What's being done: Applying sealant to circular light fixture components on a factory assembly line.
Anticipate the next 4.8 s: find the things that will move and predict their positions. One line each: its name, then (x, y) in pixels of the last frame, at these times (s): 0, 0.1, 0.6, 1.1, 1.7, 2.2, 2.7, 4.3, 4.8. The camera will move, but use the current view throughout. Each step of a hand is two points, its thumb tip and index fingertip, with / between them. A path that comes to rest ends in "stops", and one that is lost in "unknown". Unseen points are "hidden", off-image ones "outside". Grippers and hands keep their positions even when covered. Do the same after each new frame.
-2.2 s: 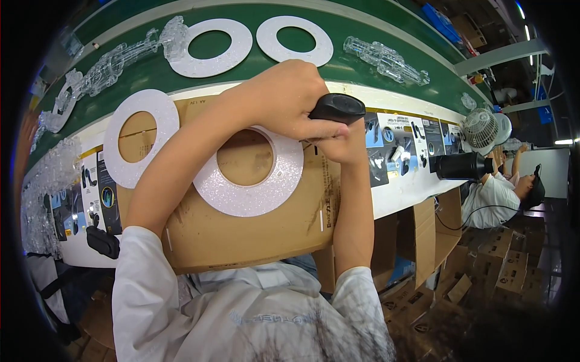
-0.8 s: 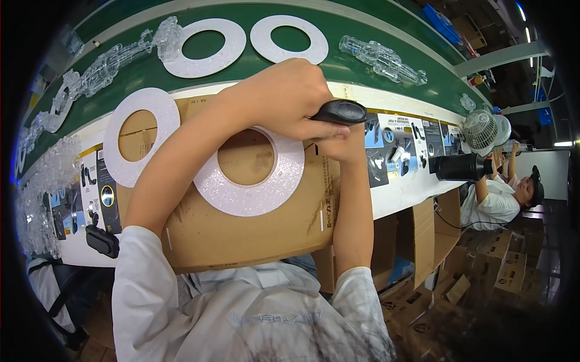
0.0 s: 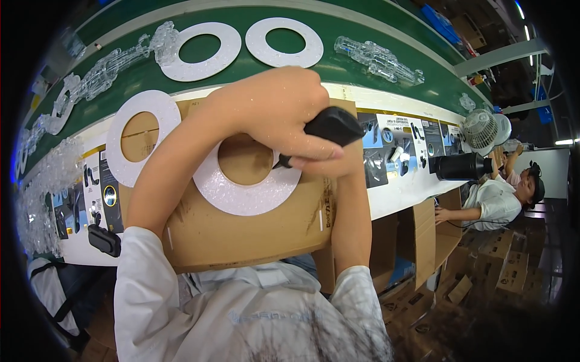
black squeeze bottle with nozzle: (322, 134) (320, 138) (307, 141) (308, 143) (318, 146) (316, 147) (313, 146) (317, 136) (306, 135)
left hand: (328, 148)/(293, 123) (324, 156)/(290, 130) (313, 160)/(279, 137) (315, 159)/(279, 140) (326, 163)/(292, 142) (326, 163)/(294, 149) (326, 163)/(294, 151) (327, 153)/(300, 142) (317, 151)/(284, 123)
right hand: (294, 164)/(297, 132) (292, 173)/(294, 139) (281, 175)/(281, 147) (284, 177)/(282, 147) (296, 182)/(293, 146) (301, 188)/(293, 156) (297, 184)/(291, 154) (298, 172)/(293, 140) (274, 177)/(273, 140)

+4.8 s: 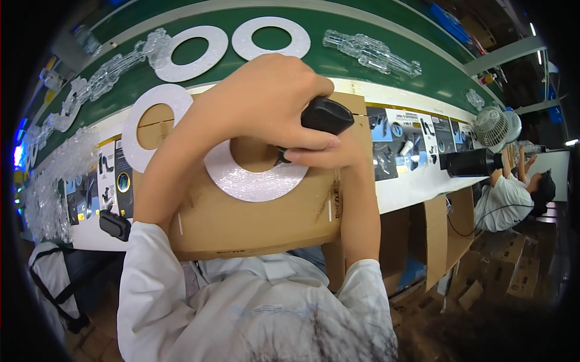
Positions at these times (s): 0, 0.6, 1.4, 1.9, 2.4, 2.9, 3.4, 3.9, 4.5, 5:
black squeeze bottle with nozzle: (317, 123) (298, 150) (298, 154) (297, 156) (294, 167) (292, 169) (293, 169) (289, 172) (283, 172) (282, 172)
left hand: (327, 137)/(295, 111) (304, 166)/(269, 148) (300, 170)/(270, 152) (303, 171)/(268, 157) (301, 178)/(265, 175) (298, 180)/(262, 179) (301, 181)/(262, 179) (293, 187)/(255, 176) (274, 193)/(247, 171) (273, 191)/(243, 168)
right hand: (286, 165)/(285, 129) (271, 182)/(272, 158) (270, 184)/(272, 160) (271, 189)/(271, 163) (272, 205)/(269, 178) (272, 205)/(268, 183) (273, 203)/(269, 184) (265, 205)/(257, 172) (260, 185)/(247, 163) (260, 194)/(248, 167)

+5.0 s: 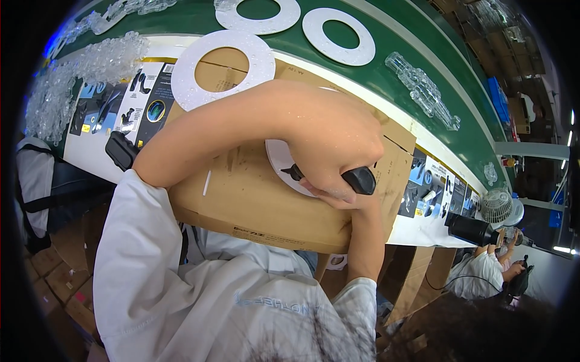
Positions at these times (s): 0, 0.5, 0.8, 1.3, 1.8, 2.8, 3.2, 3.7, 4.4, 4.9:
black squeeze bottle with nozzle: (345, 178) (360, 178) (362, 173) (359, 170) (358, 170) (436, 158) (466, 201) (452, 178) (374, 127) (378, 132)
white flat ring: (315, 142) (315, 142) (315, 142) (315, 142) (315, 142) (322, 140) (397, 125) (414, 156) stops
left hand: (337, 193)/(319, 160) (361, 187)/(342, 155) (361, 186)/(341, 153) (354, 181)/(333, 151) (353, 183)/(335, 154) (316, 109)/(309, 89) (381, 91)/(375, 73) (410, 108)/(401, 98) (393, 129)/(374, 113) (384, 125)/(365, 117)
right hand: (307, 187)/(308, 157) (328, 172)/(322, 144) (326, 168)/(326, 135) (321, 172)/(322, 139) (323, 174)/(322, 147) (444, 158)/(423, 132) (473, 211)/(465, 179) (456, 181)/(439, 152) (315, 129)/(329, 106) (314, 132)/(329, 113)

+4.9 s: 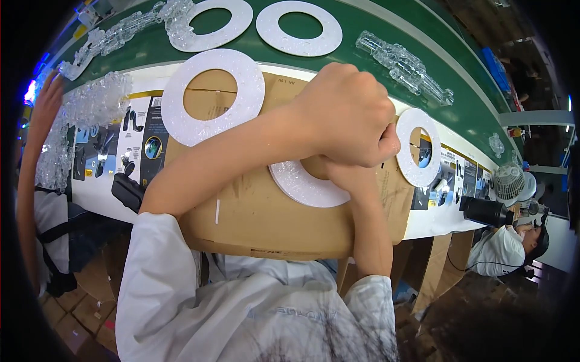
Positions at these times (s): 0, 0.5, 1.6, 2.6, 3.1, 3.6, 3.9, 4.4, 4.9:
black squeeze bottle with nozzle: (376, 134) (381, 139) (381, 149) (383, 156) (382, 162) (364, 162) (366, 163) (371, 177) (369, 173)
left hand: (381, 127)/(360, 121) (385, 132)/(366, 122) (384, 144)/(365, 136) (391, 152)/(367, 143) (393, 163)/(365, 148) (370, 157)/(355, 152) (370, 158)/(356, 152) (372, 168)/(357, 163) (367, 164)/(351, 159)
right hand: (310, 143)/(323, 121) (311, 151)/(325, 121) (319, 168)/(330, 137) (325, 176)/(334, 147) (323, 179)/(336, 147) (308, 196)/(327, 152) (310, 199)/(328, 154) (308, 202)/(319, 157) (305, 196)/(325, 146)

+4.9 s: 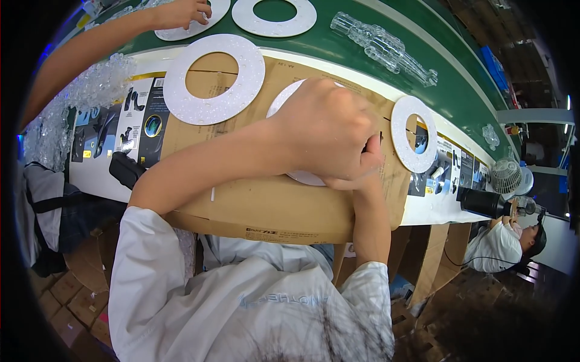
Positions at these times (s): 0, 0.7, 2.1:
left hand: (362, 139)/(347, 134) (371, 116)/(350, 105) (359, 104)/(340, 94)
right hand: (301, 174)/(321, 122) (297, 133)/(307, 96) (291, 116)/(311, 86)

